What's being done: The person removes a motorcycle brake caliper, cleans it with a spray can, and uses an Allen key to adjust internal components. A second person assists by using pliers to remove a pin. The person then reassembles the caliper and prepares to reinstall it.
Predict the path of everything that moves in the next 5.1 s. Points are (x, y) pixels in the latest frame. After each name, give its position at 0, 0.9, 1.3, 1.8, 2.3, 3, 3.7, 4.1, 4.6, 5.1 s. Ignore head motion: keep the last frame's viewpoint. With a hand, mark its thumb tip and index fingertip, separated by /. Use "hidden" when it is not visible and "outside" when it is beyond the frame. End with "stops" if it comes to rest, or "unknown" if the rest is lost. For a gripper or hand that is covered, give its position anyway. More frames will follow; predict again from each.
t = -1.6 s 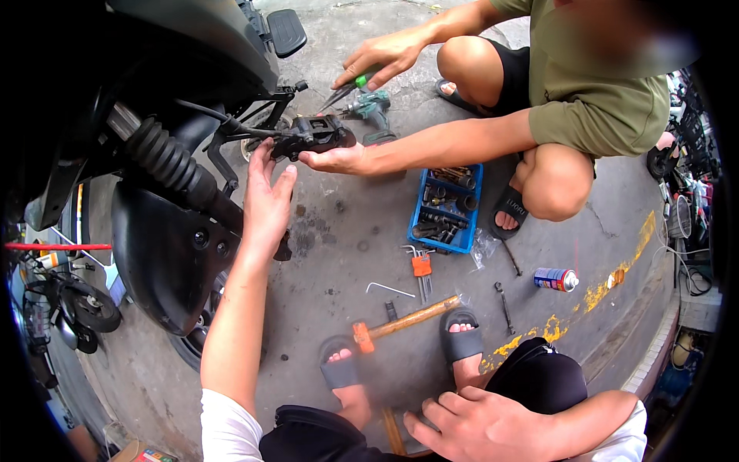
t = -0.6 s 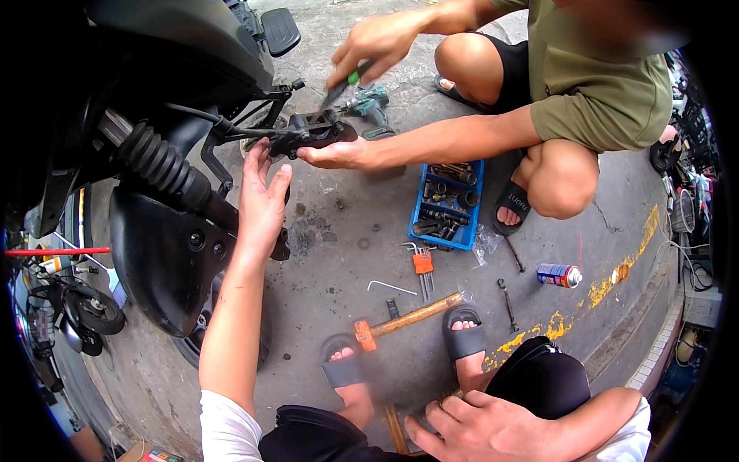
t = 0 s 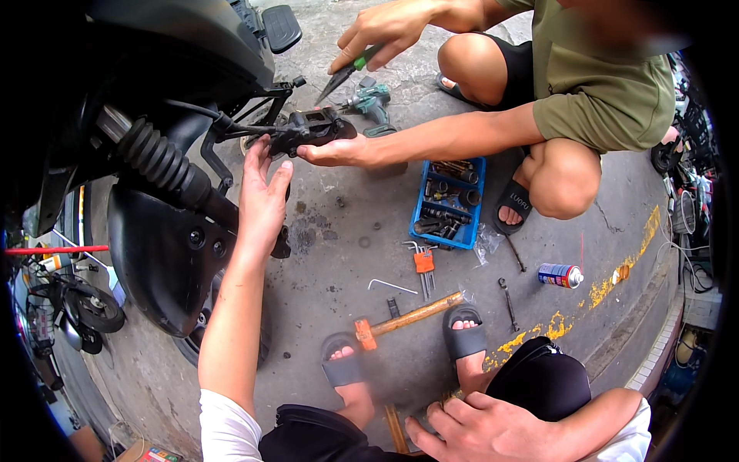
black brake caliper: (314, 131) (312, 134) (311, 137) (310, 138) (310, 139) (308, 140) (303, 143) (299, 145) (305, 151) (312, 135)
left hand: (288, 162)/(265, 137) (288, 161)/(267, 139) (287, 162)/(268, 138) (287, 162)/(268, 138) (282, 149)/(272, 135) (283, 148)/(275, 133) (299, 157)/(280, 135) (300, 154)/(277, 136) (301, 152)/(279, 132) (306, 150)/(281, 130)
right hand: (450, 442)/(423, 416) (450, 441)/(423, 418) (451, 441)/(421, 416) (449, 441)/(421, 417) (459, 442)/(434, 419) (458, 461)/(430, 441) (451, 450)/(422, 429) (447, 450)/(420, 430) outside/(378, 453) (442, 385)/(381, 310)

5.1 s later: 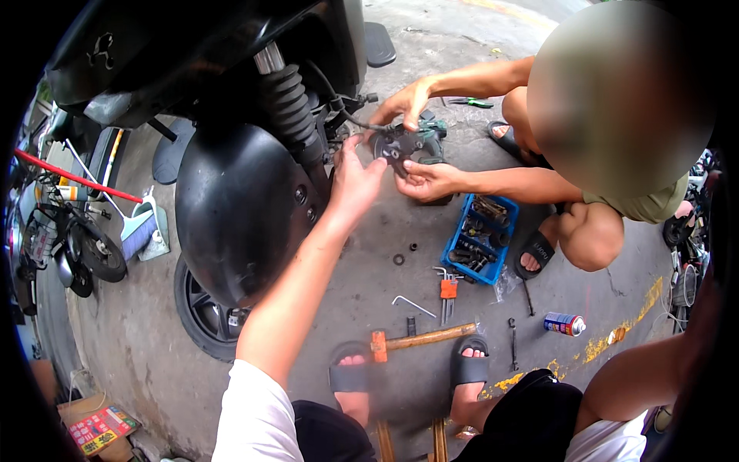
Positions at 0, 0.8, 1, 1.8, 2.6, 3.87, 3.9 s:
black brake caliper: (396, 147) (407, 152) (407, 152) (407, 152) (372, 153) (393, 194) (393, 197)
left hand: (380, 160)/(358, 136) (373, 165)/(351, 138) (376, 164)/(353, 139) (374, 151)/(356, 137) (369, 143)/(347, 137) (361, 146)/(376, 165) (362, 147)/(375, 167)
right hand: (536, 325)/(523, 255) (509, 247)/(493, 176) (512, 251)/(499, 177) (527, 261)/(518, 175) (444, 381)/(426, 357) (408, 221)/(418, 177) (408, 222)/(416, 179)

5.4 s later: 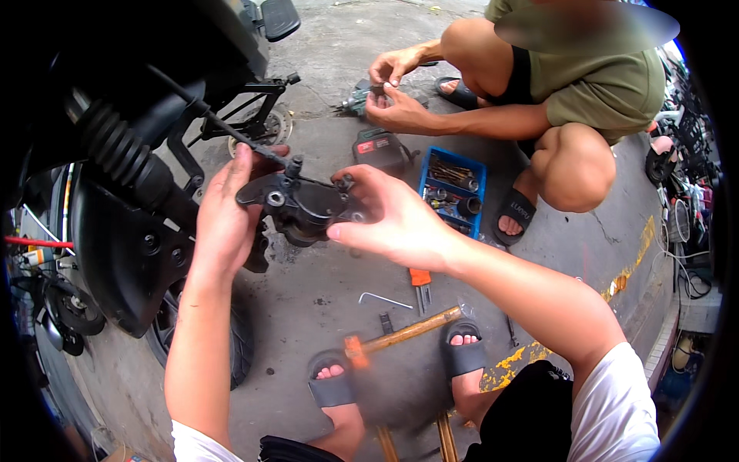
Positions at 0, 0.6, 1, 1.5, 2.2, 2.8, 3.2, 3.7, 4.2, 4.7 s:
black brake caliper: (303, 204) (302, 200) (303, 203) (292, 213) (272, 215) (282, 214) (282, 220) (271, 228) (274, 230) (289, 229)
metal wrench: (510, 329) (510, 329) (510, 329) (510, 329) (510, 329) (510, 329) (510, 329) (510, 329) (508, 316) (506, 290)
left hand: (241, 141)/(283, 152) (241, 144)/(278, 153) (255, 180)/(294, 173) (284, 293)/(250, 226) (229, 327)/(213, 293) (260, 297)/(243, 261) (264, 248)/(265, 217) (219, 216)/(261, 192) (211, 209)/(281, 192) (239, 201)/(293, 188)
right hand: (335, 235)/(339, 185) (338, 229)/(340, 180) (334, 233)/(341, 180) (318, 246)/(332, 190) (298, 246)/(311, 195) (319, 246)/(326, 198) (307, 263)/(329, 217) (349, 263)/(360, 214) (508, 334)/(517, 326) (520, 319)/(520, 309)

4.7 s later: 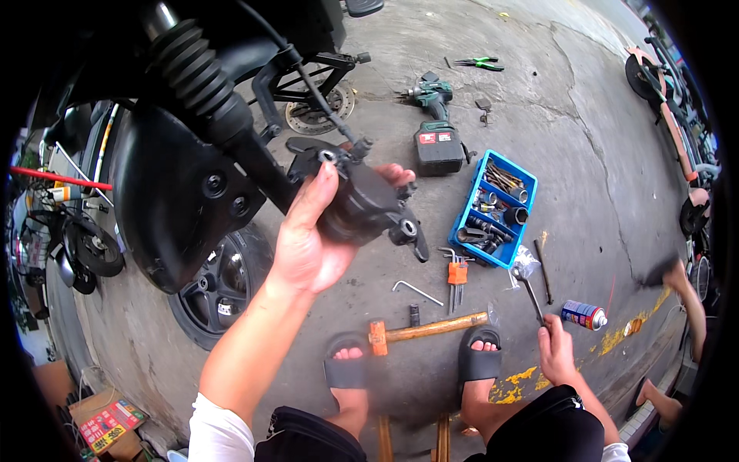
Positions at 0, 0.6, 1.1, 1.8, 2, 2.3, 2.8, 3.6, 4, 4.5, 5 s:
black brake caliper: (356, 199) (361, 188) (374, 188) (371, 188) (376, 186) (370, 188) (370, 189) (351, 197) (345, 190) stops
metal wrench: (535, 303) (446, 249) (419, 241) (394, 255) (384, 258) (400, 254) (396, 247) (366, 255) (382, 261) (383, 257) (391, 254)
left hand: (312, 160)/(368, 157) (315, 146)/(379, 141) (314, 142)/(389, 136) (322, 143)/(366, 149) (326, 141)/(365, 139) (314, 140)/(370, 136) (310, 142)/(375, 146) (301, 168)/(345, 145) (365, 222)/(329, 150) (362, 221)/(342, 149) (369, 228)/(336, 153)
right hand: (542, 334)/(544, 324) (498, 333)/(477, 259) (470, 328)/(449, 254) (415, 322)/(411, 246) (387, 338)/(404, 257) (421, 316)/(419, 237) (434, 317)/(418, 234) (381, 337)/(392, 255) (402, 323)/(403, 244) (409, 321)/(397, 245) (427, 322)/(401, 243)

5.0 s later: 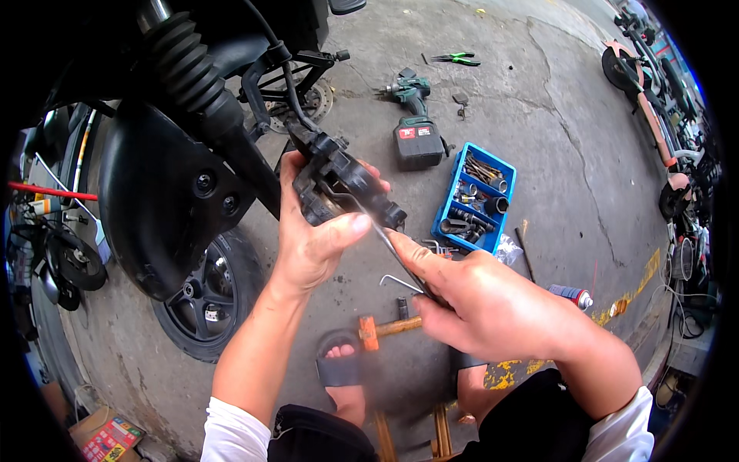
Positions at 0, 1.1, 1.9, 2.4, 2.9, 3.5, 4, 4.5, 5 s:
black brake caliper: (339, 185) (309, 200) (341, 174) (370, 166) (330, 189) (319, 196) (323, 194) stops
metal wrench: (390, 245) (430, 320) (516, 297) (516, 297) hidden hidden hidden hidden hidden
spray can with red straw: (570, 297) (570, 297) (563, 298) (589, 262) (506, 288) (458, 288) stops
left hand: (367, 221)/(328, 149) (248, 163)/(322, 148) (287, 136)/(342, 127) (288, 151)/(354, 123) (263, 164)/(322, 134) (262, 164)/(325, 134) (270, 158)/(327, 134) (268, 160)/(325, 134) (263, 161)/(327, 137)
right hand: (428, 309)/(396, 234) (458, 350)/(440, 320) (564, 298)/(584, 294) (622, 285)/(644, 234) (471, 336)/(483, 276) (429, 318)/(408, 294) (435, 314)/(417, 272) stops

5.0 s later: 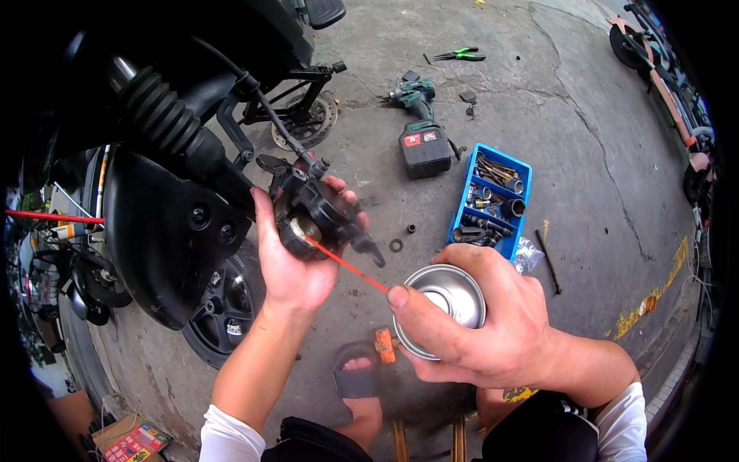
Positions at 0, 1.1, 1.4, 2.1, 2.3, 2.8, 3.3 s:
black brake caliper: (313, 215) (314, 214) (315, 214) (329, 204) (331, 198) stops
spray can with red straw: (439, 311) (446, 312) (445, 313) (526, 321) (494, 312) (467, 311) (462, 309)
left hand: (250, 192)/(310, 161) (257, 188)/(314, 165) (252, 189)/(319, 173) (277, 210)/(309, 155) (288, 213)/(314, 153) (298, 209)/(316, 157) (299, 205)/(313, 158)
right hand: (422, 336)/(388, 299) (424, 341)/(391, 309) (430, 341)/(394, 309) (467, 364)/(519, 288) (449, 337)/(437, 312) (428, 322)/(407, 304) (422, 324)/(404, 304)

